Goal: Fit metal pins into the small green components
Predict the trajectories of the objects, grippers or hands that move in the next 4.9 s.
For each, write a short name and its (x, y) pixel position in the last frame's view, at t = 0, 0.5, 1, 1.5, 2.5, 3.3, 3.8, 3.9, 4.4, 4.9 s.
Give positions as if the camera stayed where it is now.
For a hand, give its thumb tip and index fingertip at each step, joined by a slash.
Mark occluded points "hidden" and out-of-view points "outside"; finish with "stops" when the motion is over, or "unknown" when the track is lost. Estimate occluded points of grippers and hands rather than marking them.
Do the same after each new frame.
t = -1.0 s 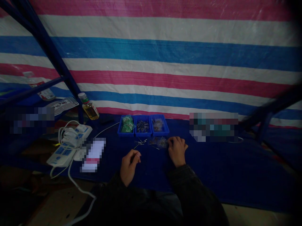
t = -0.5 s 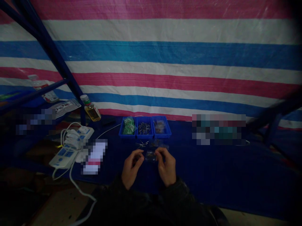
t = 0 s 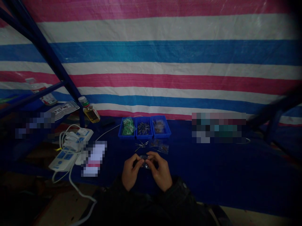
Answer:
small clear plastic bag of parts: (145, 161) (144, 159) (144, 161) (145, 161) (145, 161) (146, 159) (146, 157) (146, 157) (145, 160) (158, 149)
left hand: (143, 160)/(143, 165) (144, 160)/(143, 166) (144, 160)/(142, 165) (144, 160)/(144, 163) (140, 159)/(145, 157) (142, 158)/(142, 157) (143, 160)/(145, 158) (144, 161)/(146, 160) (142, 159)/(142, 157) (142, 158)/(143, 155)
right hand: (147, 161)/(146, 155) (147, 161)/(145, 162) (147, 161)/(145, 161) (147, 160)/(146, 165) (153, 161)/(146, 157) (151, 160)/(146, 159) (149, 159)/(146, 160) (149, 159)/(147, 160) (149, 160)/(145, 160) (169, 144)/(162, 149)

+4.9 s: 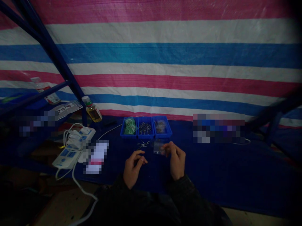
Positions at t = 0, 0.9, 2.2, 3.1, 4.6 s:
small clear plastic bag of parts: (166, 148) (167, 149) (150, 159) stops
left hand: (144, 157)/(145, 154) (146, 157)/(147, 154) (149, 161)/(149, 162) (148, 162)/(147, 163) (144, 158)/(148, 158)
right hand: (171, 143)/(164, 148) (167, 149)/(168, 144) (151, 160)/(151, 165) (151, 161)/(151, 159) (154, 160)/(150, 157)

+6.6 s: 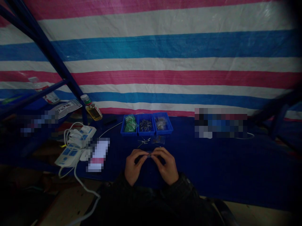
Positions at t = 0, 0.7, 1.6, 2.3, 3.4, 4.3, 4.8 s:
small clear plastic bag of parts: (150, 154) (150, 154) (149, 154) (157, 142) (157, 140) stops
thin metal pin: (161, 147) (161, 147) (161, 147) hidden (149, 157) (150, 157) (150, 154)
right hand: (153, 156)/(151, 156) (157, 156)/(150, 154) (154, 157)/(151, 156) (161, 141)/(158, 141) (152, 157)/(149, 158) (153, 155)/(152, 159) (154, 155)/(153, 157)

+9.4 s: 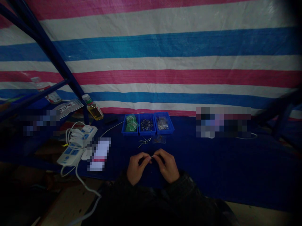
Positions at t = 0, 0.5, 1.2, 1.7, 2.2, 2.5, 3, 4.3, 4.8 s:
thin metal pin: (151, 157) (151, 154) (147, 142) hidden hidden hidden hidden hidden hidden
thin metal pin: hidden hidden hidden (150, 142) (151, 156) stops
left hand: (151, 157)/(152, 162) (147, 155)/(149, 158) (147, 154)/(148, 158) (146, 153)/(147, 154) (150, 157)/(150, 158) (150, 157)/(150, 157) (149, 156)/(150, 164) (149, 156)/(150, 160) (149, 156)/(150, 160)
right hand: (155, 155)/(154, 160) (156, 151)/(154, 154) (150, 142)/(147, 144) (154, 143)/(151, 146) (155, 157)/(150, 158) (154, 157)/(150, 157) (153, 157)/(152, 162) (154, 156)/(151, 156) (155, 156)/(152, 157)

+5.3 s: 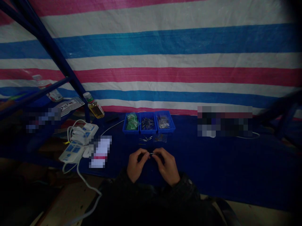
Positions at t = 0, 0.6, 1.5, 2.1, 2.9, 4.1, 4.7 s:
small clear plastic bag of parts: (159, 137) (159, 137) (159, 138) (149, 154) (151, 153) (150, 152) (150, 150)
thin metal pin: (151, 154) (149, 146) hidden hidden hidden hidden hidden
left hand: (149, 153)/(150, 158) (144, 151)/(144, 154) (147, 152)/(148, 156) (145, 152)/(142, 158) (149, 155)/(150, 158) (149, 154)/(150, 157) (147, 153)/(148, 153)
right hand: (155, 154)/(153, 156) (156, 144)/(152, 146) (159, 137)/(161, 140) (153, 155)/(154, 157) (155, 153)/(153, 156) (153, 154)/(152, 157) (154, 155)/(149, 153)

